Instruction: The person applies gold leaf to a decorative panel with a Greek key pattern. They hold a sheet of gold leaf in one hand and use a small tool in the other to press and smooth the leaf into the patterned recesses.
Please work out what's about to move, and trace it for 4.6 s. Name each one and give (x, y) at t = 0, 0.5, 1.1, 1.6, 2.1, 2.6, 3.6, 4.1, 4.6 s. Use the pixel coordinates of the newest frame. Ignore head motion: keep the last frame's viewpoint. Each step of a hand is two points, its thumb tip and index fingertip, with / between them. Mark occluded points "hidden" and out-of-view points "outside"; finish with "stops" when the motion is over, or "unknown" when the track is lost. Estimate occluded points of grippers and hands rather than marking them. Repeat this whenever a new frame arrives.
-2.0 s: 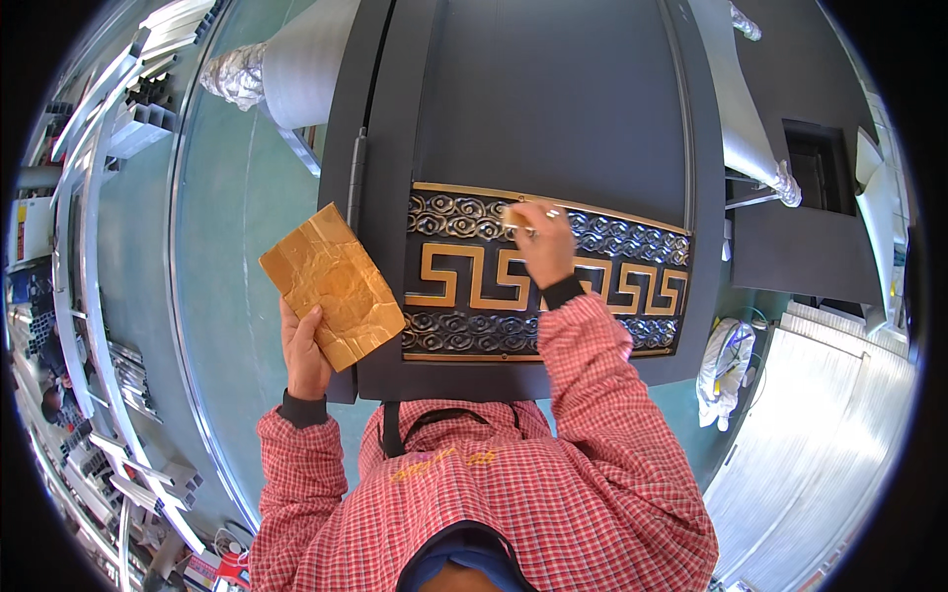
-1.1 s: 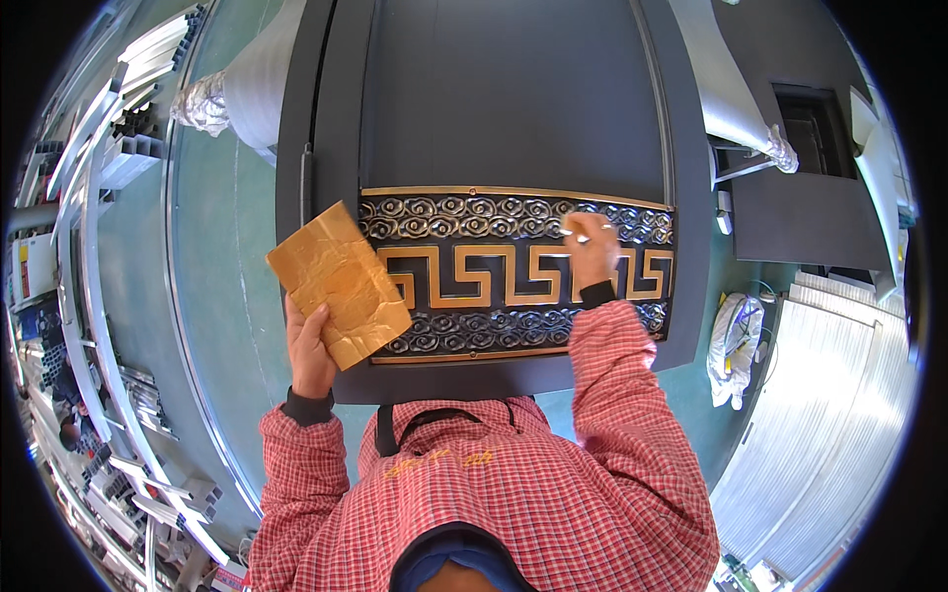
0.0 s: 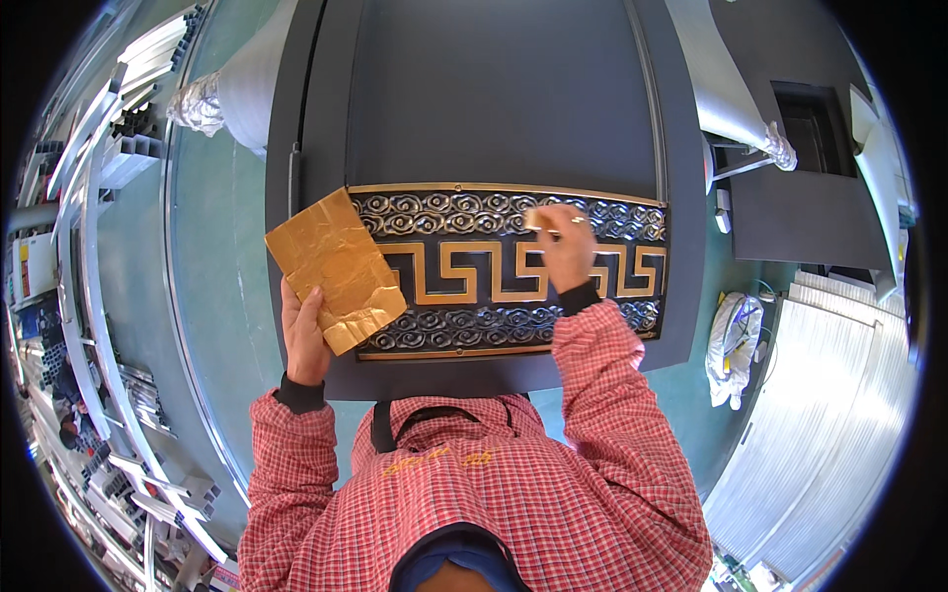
gold-coated cardboard palette: (336, 271) (346, 268) (354, 260) (370, 258) (386, 257) (406, 259) (361, 288) (309, 337) (286, 353)
small gold-stained sponge: (538, 219) (526, 214) (516, 214) (587, 226) (628, 212) (645, 214) (550, 219) (480, 207) (401, 303)
left hand: (317, 289)/(306, 259) (325, 287)/(314, 256) (332, 281)/(321, 248) (350, 278)/(339, 245) (365, 277)/(351, 244) (389, 280)/(375, 248) (346, 315)/(323, 286) (299, 364)/(277, 342) (277, 375)/(259, 353)
right hand: (542, 228)/(538, 212) (535, 223)/(532, 209) (532, 218)/(532, 208) (590, 231)/(591, 222) (629, 214)/(632, 208) (641, 216)/(643, 211) (553, 225)/(551, 211) (485, 217)/(477, 198) (407, 308)/(403, 293)

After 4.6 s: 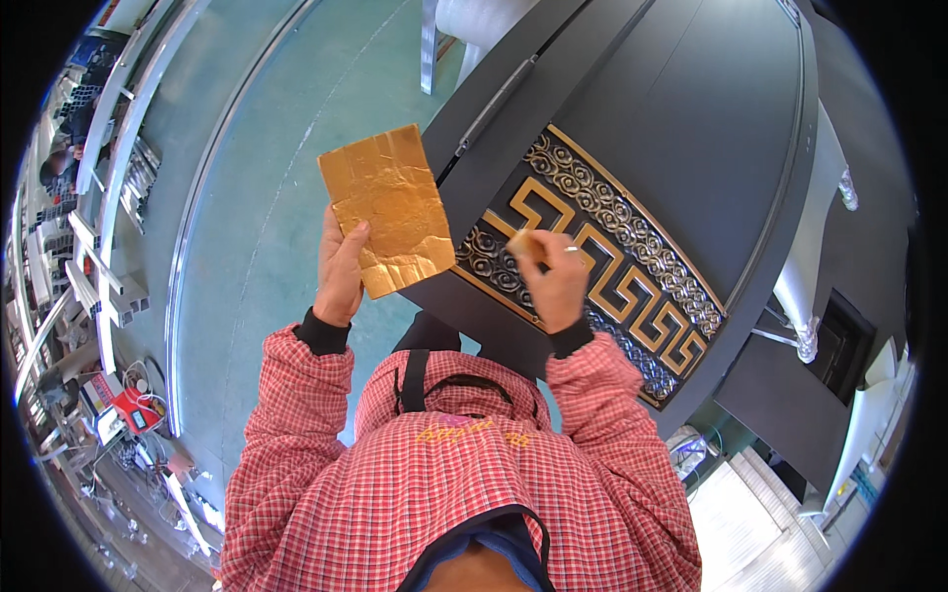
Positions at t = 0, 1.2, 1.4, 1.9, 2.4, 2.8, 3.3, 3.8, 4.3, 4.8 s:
gold-coated cardboard palette: (387, 210) (335, 223) (285, 206) (245, 153) (250, 19) outside outside outside outside outside
small gold-stained sponge: (523, 244) (591, 295) (515, 234) hidden hidden hidden hidden hidden hidden hidden
left hand: (363, 223)/(354, 190) (308, 242)/(307, 209) (259, 228)/(265, 198) (223, 162)/(238, 139) (229, 28)/(243, 19) outside outside outside outside outside
right hand: (523, 252)/(533, 238) (606, 301)/(595, 285) (525, 248)/(519, 224) (268, 144)/(264, 139) (265, 21)/(261, 22) outside outside (518, 13)/(540, 25) (531, 8)/(547, 13) outside

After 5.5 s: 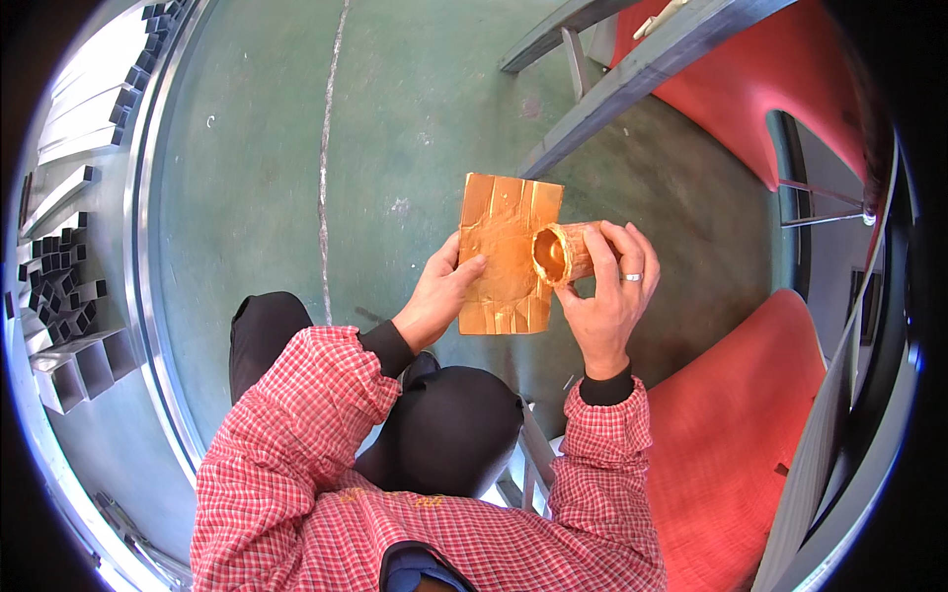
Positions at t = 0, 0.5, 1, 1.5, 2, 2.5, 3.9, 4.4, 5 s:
gold-coated cardboard palette: (507, 255) (514, 254) (504, 251) (495, 247) (436, 230) (442, 273) hidden hidden outside
small cup of gold paint: (567, 252) (568, 252) (570, 250) (577, 242) (544, 216) (557, 209) (557, 209) hidden hidden
right hand: (568, 275)/(587, 231) (575, 272)/(586, 233) (572, 272)/(590, 230) (573, 261)/(598, 224) (525, 217)/(552, 209) (467, 282)/(475, 257) outside outside outside

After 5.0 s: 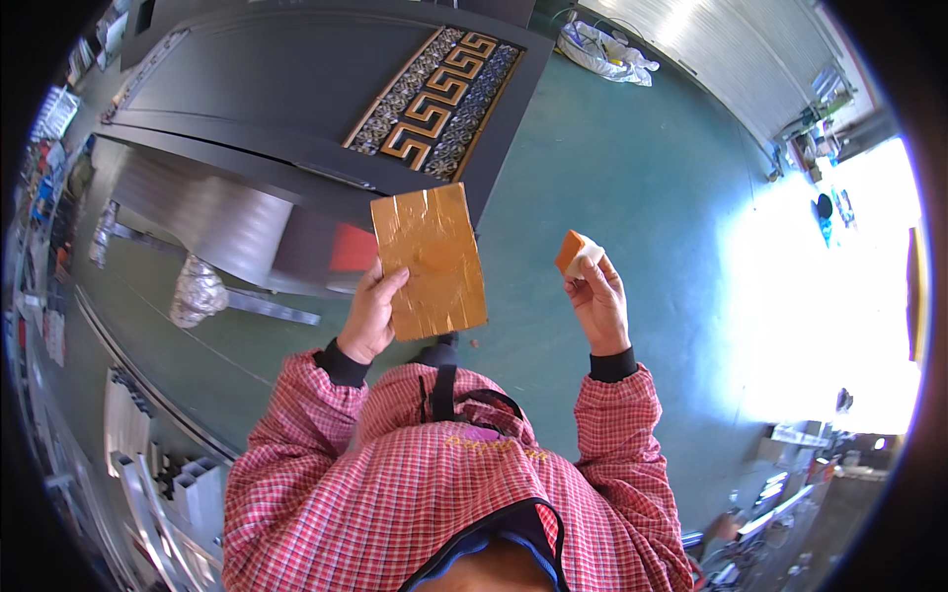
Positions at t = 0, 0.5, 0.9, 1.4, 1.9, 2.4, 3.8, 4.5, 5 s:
gold-coated cardboard palette: (430, 262) (518, 173) (500, 153) (430, 173) (438, 253) (427, 267) (422, 260) (426, 267) (427, 240)
small gold-stained sponge: (579, 255) (590, 138) (531, 103) (463, 85) (444, 156) (432, 174) (440, 157) (453, 157) (459, 156)
left hand: (401, 268)/(406, 244) (498, 178)/(492, 162) (489, 162)/(470, 152) (432, 191)/(405, 189) (453, 268)/(421, 281) (441, 284)/(412, 294) (434, 280)/(405, 289) (439, 284)/(409, 294) (437, 255)/(407, 264)
right hand: (584, 256)/(577, 240) (590, 146)/(585, 128) (540, 112)/(525, 99) (472, 90)/(459, 80) (452, 151)/(441, 148) (439, 165)/(430, 166) (448, 154)/(438, 152) (455, 153)/(450, 155) (462, 151)/(457, 154)

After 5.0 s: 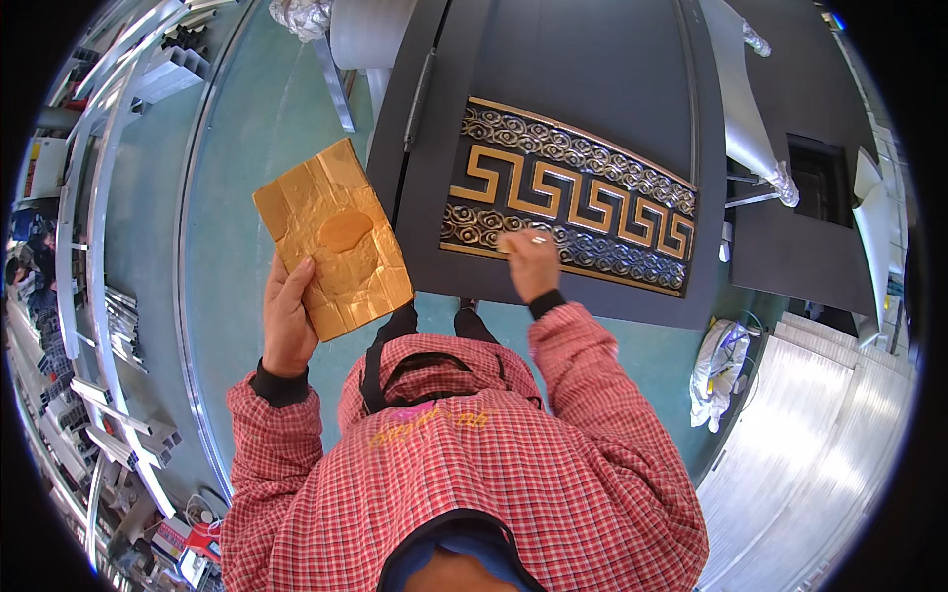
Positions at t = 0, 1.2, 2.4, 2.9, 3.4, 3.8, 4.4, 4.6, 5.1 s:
gold-coated cardboard palette: (333, 240) (461, 245) (435, 240) (463, 248) (539, 268) (550, 269) (478, 238) (476, 241) (449, 241)
small gold-stained sponge: (507, 243) (624, 248) (536, 248) (558, 254) (624, 263) (592, 275) (561, 244) (635, 255) (623, 254)
left hand: (306, 258)/(305, 225) (434, 257)/(429, 221) (406, 256)/(402, 223) (440, 263)/(435, 230) (518, 273)/(515, 244) (525, 271)/(523, 240) (460, 253)/(450, 221) (457, 254)/(448, 222) (431, 257)/(423, 226)
right hand: (515, 246)/(509, 240) (623, 256)/(629, 238) (566, 250)/(558, 244) (572, 257)/(564, 252) (627, 273)/(640, 254) (607, 282)/(609, 268) (578, 248)/(574, 241) (629, 256)/(626, 247) (619, 257)/(617, 247)

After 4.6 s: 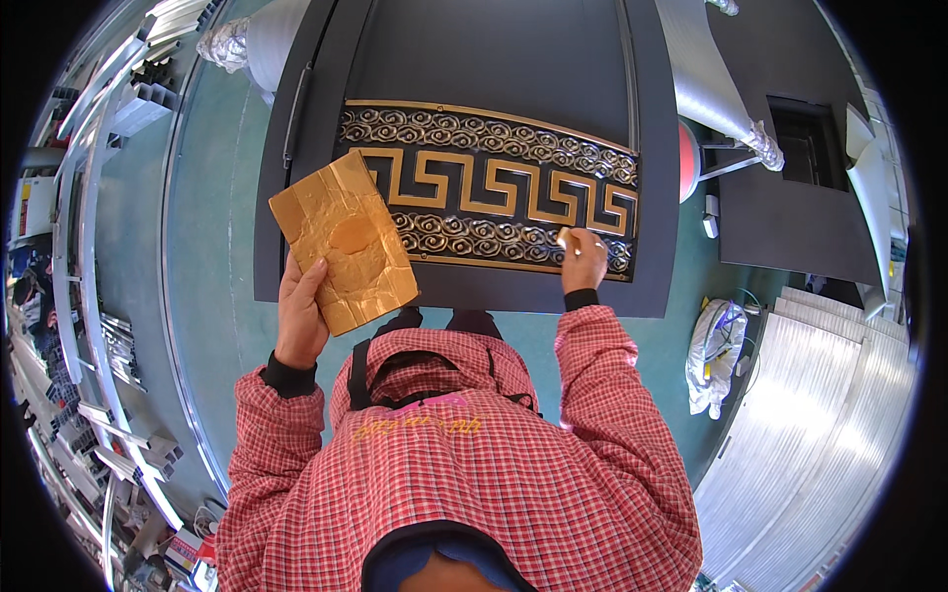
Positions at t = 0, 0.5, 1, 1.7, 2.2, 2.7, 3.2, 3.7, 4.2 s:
gold-coated cardboard palette: (344, 243) (319, 246) (326, 241) (392, 243) (496, 252) (534, 264) (449, 252) stops
small gold-stained sponge: (567, 238) (550, 238) (522, 249) (557, 236) (612, 252) (585, 262) (612, 254) (601, 245) (546, 253)
left hand: (320, 259)/(317, 228) (298, 264)/(297, 235) (300, 260)/(299, 228) (364, 257)/(365, 225) (472, 261)/(467, 230) (509, 270)/(504, 237) (430, 269)/(420, 238) (426, 268)/(414, 240) (422, 273)/(410, 243)
right hand: (560, 239)/(554, 230) (545, 242)/(540, 231) (521, 247)/(516, 246) (563, 241)/(561, 233) (612, 252)/(612, 241) (593, 269)/(594, 251) (613, 257)/(614, 245) (600, 246)/(596, 240) (559, 256)/(555, 249)

